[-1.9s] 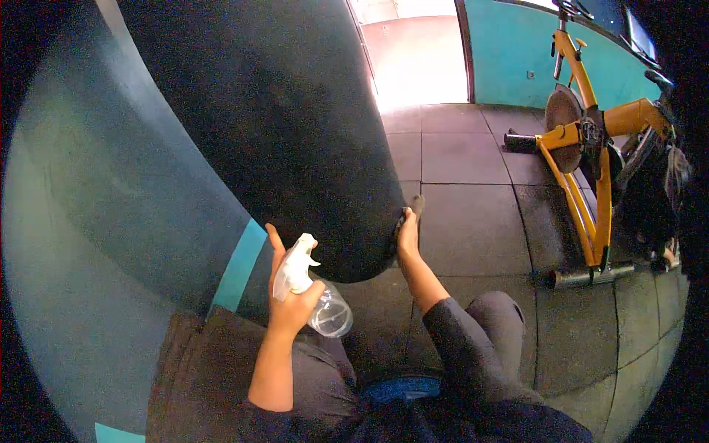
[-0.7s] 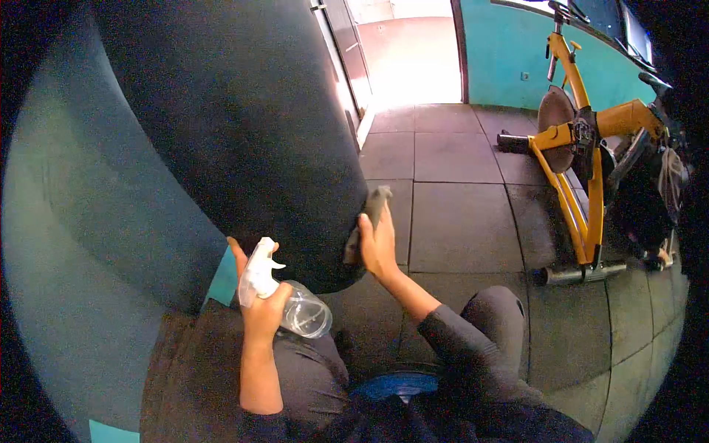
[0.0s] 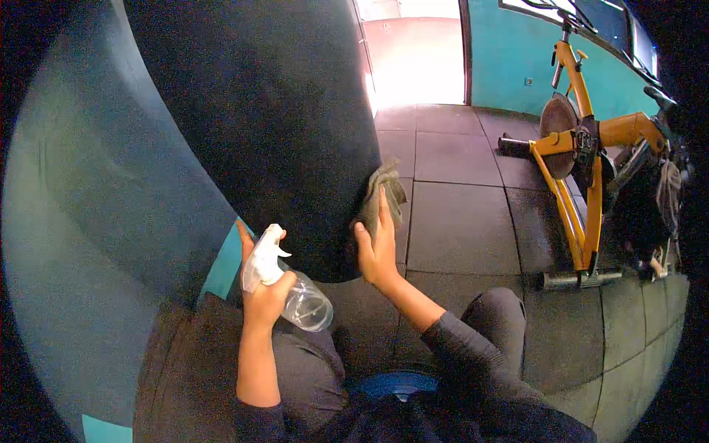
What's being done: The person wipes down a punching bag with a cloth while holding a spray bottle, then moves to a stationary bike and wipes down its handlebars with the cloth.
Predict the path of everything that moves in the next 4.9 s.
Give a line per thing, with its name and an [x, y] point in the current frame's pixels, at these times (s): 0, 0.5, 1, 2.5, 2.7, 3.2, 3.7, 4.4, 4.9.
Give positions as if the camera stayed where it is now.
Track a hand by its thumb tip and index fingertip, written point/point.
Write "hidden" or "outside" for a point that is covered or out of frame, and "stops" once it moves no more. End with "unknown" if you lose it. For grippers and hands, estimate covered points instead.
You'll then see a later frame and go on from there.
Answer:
grey-green cloth: [380, 197] [377, 195] [368, 184] [362, 139] [387, 171] [367, 152] [354, 139] [360, 141] [341, 138]
left hand: [287, 273]/[271, 228] [295, 274]/[287, 228] [300, 273]/[296, 231] [288, 280]/[254, 221] [284, 280]/[251, 225] [288, 278]/[277, 235] [286, 270]/[273, 224] [285, 270]/[272, 226] [295, 275]/[282, 227]
right hand: [356, 225]/[379, 190] [349, 224]/[377, 186] [349, 220]/[366, 177] [349, 184]/[361, 128] [385, 178]/[381, 170] [367, 177]/[377, 140] [346, 178]/[359, 126] [349, 179]/[365, 130] [328, 194]/[345, 127]

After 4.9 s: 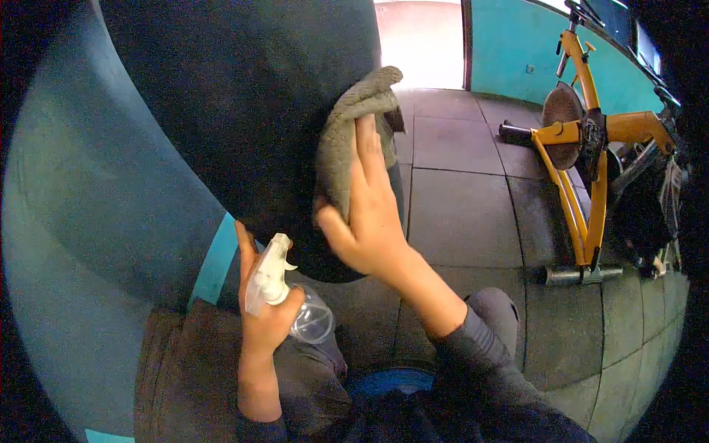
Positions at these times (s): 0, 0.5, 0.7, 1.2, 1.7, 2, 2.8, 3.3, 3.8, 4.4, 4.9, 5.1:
clear spray bottle with white trigger: [290, 295] [293, 295] [295, 292] [293, 296] [293, 297] [294, 292] [303, 292] [307, 291] [305, 288] [306, 287] [317, 290] [318, 292]
grey-green cloth: [349, 133] [402, 144] [380, 128] [391, 145] [398, 168] [369, 135] [400, 158] [402, 151] [388, 143] [378, 153] [370, 161] [398, 166]
left hand: [296, 289]/[278, 235] [295, 291]/[281, 240] [297, 288]/[277, 234] [295, 291]/[275, 239] [292, 290]/[277, 245] [293, 287]/[278, 244] [306, 286]/[293, 239] [311, 284]/[301, 240] [310, 278]/[295, 233] [312, 278]/[292, 232] [322, 279]/[307, 236] [325, 282]/[309, 238]
right hand: [334, 200]/[354, 119] [391, 157]/[391, 145] [368, 171]/[382, 110] [389, 174]/[392, 124] [393, 192]/[395, 154] [375, 192]/[376, 125] [392, 192]/[402, 143] [398, 189]/[403, 145] [386, 192]/[395, 142] [374, 207]/[386, 150] [365, 214]/[377, 153] [390, 204]/[400, 163]

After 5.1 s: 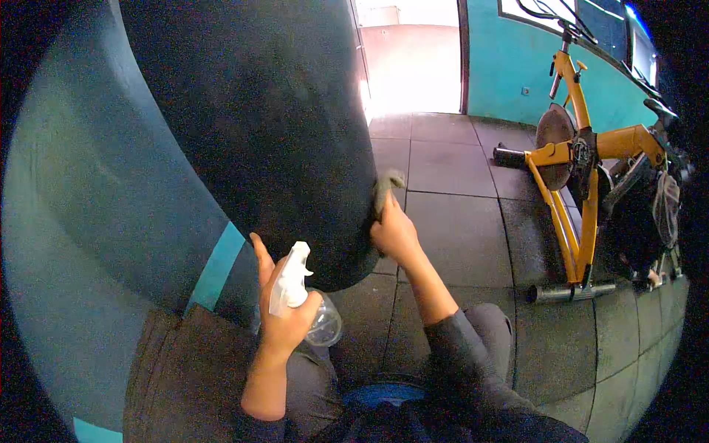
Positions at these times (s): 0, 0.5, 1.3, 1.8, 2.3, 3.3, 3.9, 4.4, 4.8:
grey-green cloth: [385, 189] [376, 179] [389, 187] [368, 162] [352, 150] [353, 156] [335, 175] [377, 180] [367, 178]
right hand: [377, 224]/[388, 187] [370, 225]/[381, 176] [384, 221]/[389, 185] [372, 209]/[372, 165] [365, 201]/[354, 155] [354, 219]/[342, 166] [337, 231]/[323, 181] [376, 220]/[373, 179] [365, 225]/[360, 183]

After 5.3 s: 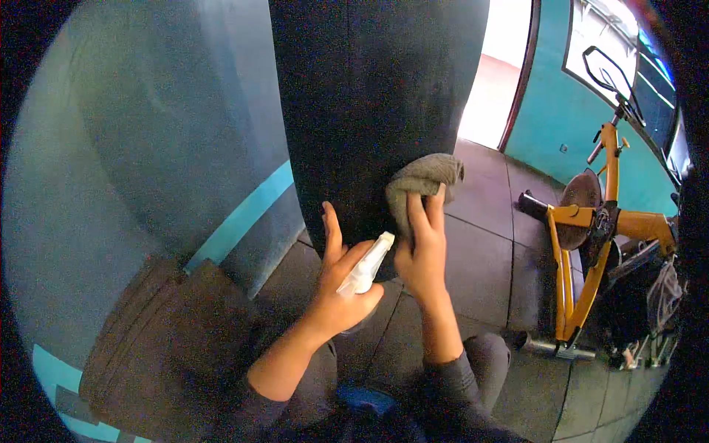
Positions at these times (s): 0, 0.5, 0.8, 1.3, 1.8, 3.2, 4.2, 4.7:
clear spray bottle with white trigger: [363, 277] [327, 284] [329, 309] [321, 326] [329, 325] [327, 303] [335, 302] [350, 303]
grey-green cloth: [420, 184] [446, 200] [428, 237] [428, 240] [409, 217] [364, 221] outside [360, 135]
left hand: [372, 283]/[381, 238] [334, 283]/[344, 238] [336, 303]/[335, 246] [331, 320]/[317, 257] [344, 321]/[351, 278] [336, 307]/[338, 265] [351, 308]/[351, 269] [363, 310]/[367, 269]
right hand: [410, 234]/[408, 187] [427, 235]/[444, 196] [417, 262]/[437, 221] [406, 277]/[427, 236] [403, 239]/[429, 179] [377, 258]/[356, 240] [338, 15]/outside [370, 207]/[335, 158]

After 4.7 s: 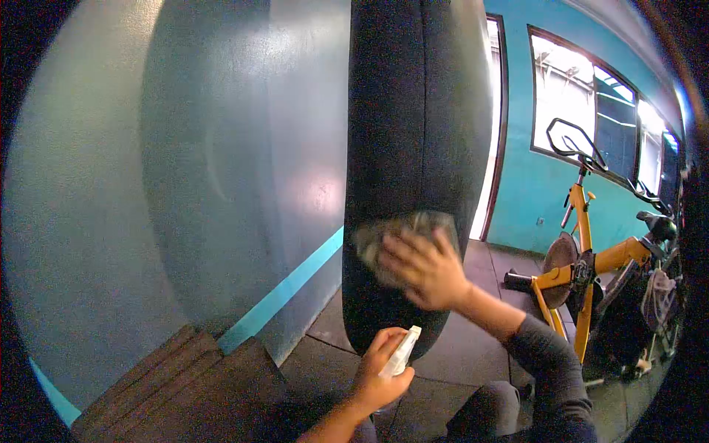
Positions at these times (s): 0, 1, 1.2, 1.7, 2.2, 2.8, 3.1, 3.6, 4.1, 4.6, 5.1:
clear spray bottle with white trigger: [397, 361] [391, 367] [393, 364] [395, 360] [403, 366] [405, 360] [407, 366] [402, 371] [398, 367] [365, 373] [364, 370]
grey-green cloth: [399, 241] [422, 309] [422, 263] [451, 200] [456, 164] [430, 302] [456, 123] [410, 303] [427, 102] [378, 295] [369, 207]
left hand: [406, 365]/[409, 334] [402, 371]/[405, 340] [404, 371]/[408, 338] [403, 365]/[409, 333] [414, 369]/[419, 337] [414, 364]/[417, 334] [418, 370]/[421, 340] [412, 374]/[417, 343] [406, 369]/[411, 338] [377, 375]/[379, 342] [375, 374]/[377, 340]
right hand: [405, 292]/[384, 258] [411, 342]/[412, 321] [404, 293]/[413, 261] [427, 227]/[446, 190] [430, 194]/[452, 153] [419, 334]/[420, 310] [436, 160]/[440, 112] [415, 335]/[390, 320] [423, 146]/[405, 101] [386, 317]/[364, 305] [362, 238]/[351, 213]

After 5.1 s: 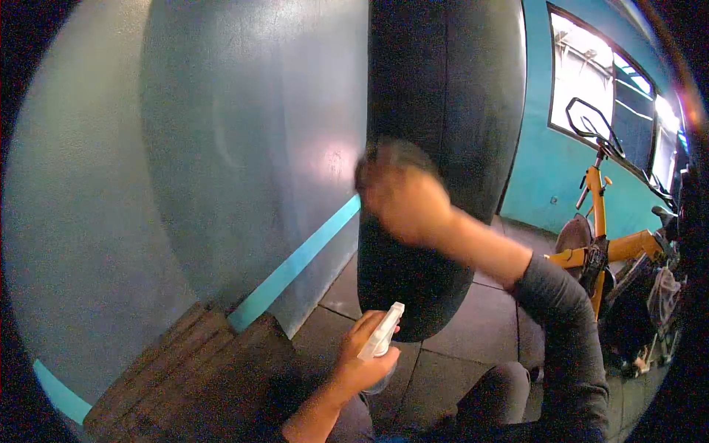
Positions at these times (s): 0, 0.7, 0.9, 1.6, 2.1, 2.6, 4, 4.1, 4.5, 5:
clear spray bottle with white trigger: [380, 343] [379, 342] [379, 344] [388, 343] [388, 347] [391, 341] [420, 337] [420, 336] [435, 337] [422, 333]
grey-green cloth: [390, 168] [453, 71] [426, 257] [471, 111] [452, 230] [485, 170] [497, 159] [504, 133] [462, 263] [463, 259]
left hand: [391, 347]/[394, 311] [391, 346]/[397, 312] [389, 347]/[398, 315] [398, 348]/[407, 317] [397, 350]/[409, 323] [399, 343]/[411, 318] [428, 340]/[439, 313] [428, 338]/[439, 310] [442, 340]/[454, 312] [429, 335]/[437, 307]
right hand: [382, 201]/[371, 174] [463, 109]/[438, 70] [428, 286]/[413, 266] [467, 144]/[468, 101] [434, 256]/[453, 219] [466, 200]/[486, 163] [488, 172]/[506, 149] [499, 141]/[509, 124] [463, 261]/[451, 259] [457, 270]/[460, 256]

